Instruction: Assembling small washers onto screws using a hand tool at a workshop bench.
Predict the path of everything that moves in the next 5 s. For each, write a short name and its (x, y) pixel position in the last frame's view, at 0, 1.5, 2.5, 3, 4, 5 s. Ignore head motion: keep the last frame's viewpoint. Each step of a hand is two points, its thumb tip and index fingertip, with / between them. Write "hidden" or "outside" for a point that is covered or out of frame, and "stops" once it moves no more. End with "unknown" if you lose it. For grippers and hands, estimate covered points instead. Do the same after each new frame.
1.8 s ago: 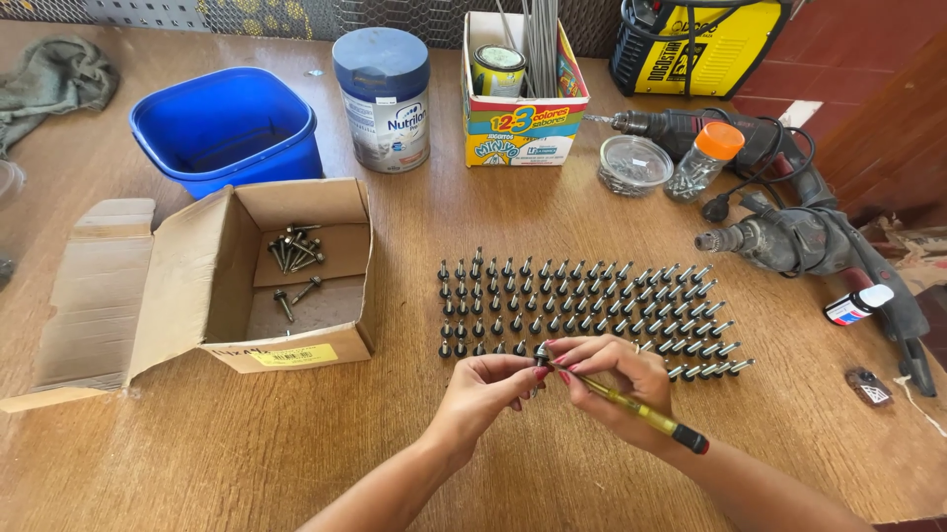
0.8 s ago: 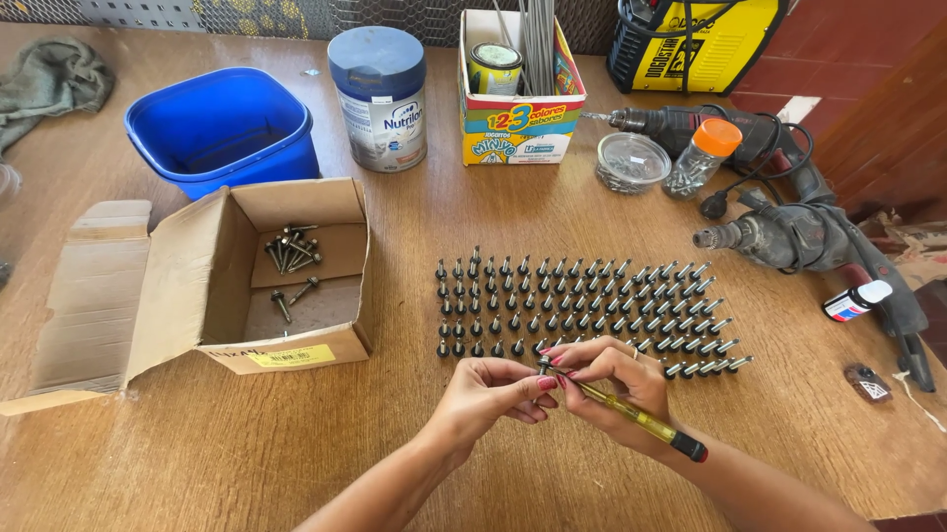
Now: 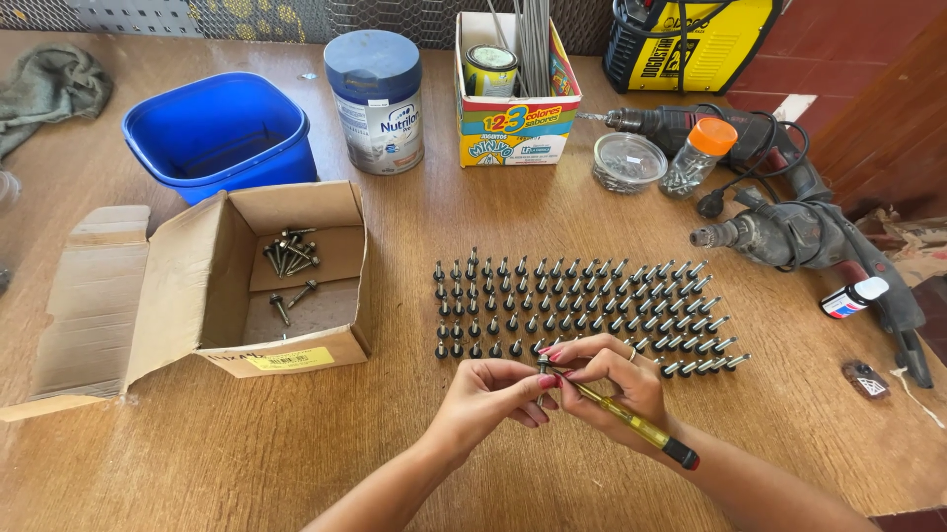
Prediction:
right hand: (558, 382)/(575, 387) (555, 381)/(573, 387) (554, 387)/(569, 388) (557, 377)/(572, 381) (555, 378)/(573, 384) (548, 398)/(549, 365)

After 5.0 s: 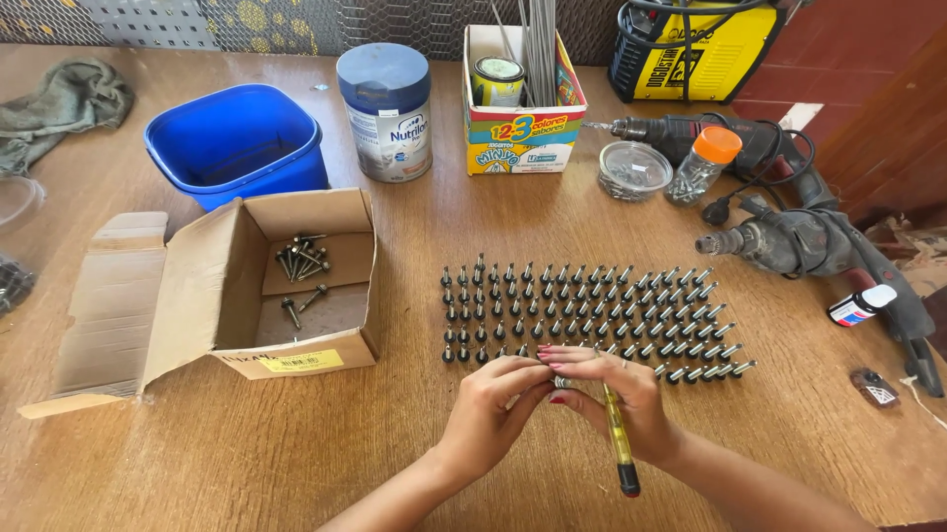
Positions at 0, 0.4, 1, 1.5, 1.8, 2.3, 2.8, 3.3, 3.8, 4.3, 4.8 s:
yellow-handled screwdriver: (617, 429) (628, 426) (615, 424) (653, 399) (689, 382) (695, 404) (647, 428) (564, 456) (619, 428) (615, 414) (621, 416)
metal screw with washer: (558, 380) (544, 373) (506, 343) (336, 316) (328, 330) stops
metal screw with washer: hidden hidden hidden hidden hidden (661, 373) (584, 360) (527, 369) (530, 379) (529, 379) (528, 386)
left hand: (548, 385)/(557, 374) (536, 373)/(548, 359) (512, 344)/(515, 331) (339, 320)/(332, 315) (341, 311)/(336, 312) (504, 396)/(500, 389) (561, 395)/(578, 389) (531, 376)/(541, 374) (532, 381)/(544, 389) stops
right hand: (552, 404)/(552, 371) (561, 397)/(573, 378) (570, 392)/(561, 361) (608, 349)/(602, 336) (639, 343)/(636, 331) (662, 387)/(655, 372) (600, 388)/(611, 381) (525, 422)/(533, 413) (580, 401)/(572, 367) (556, 387)/(554, 374) (555, 399)/(568, 394)

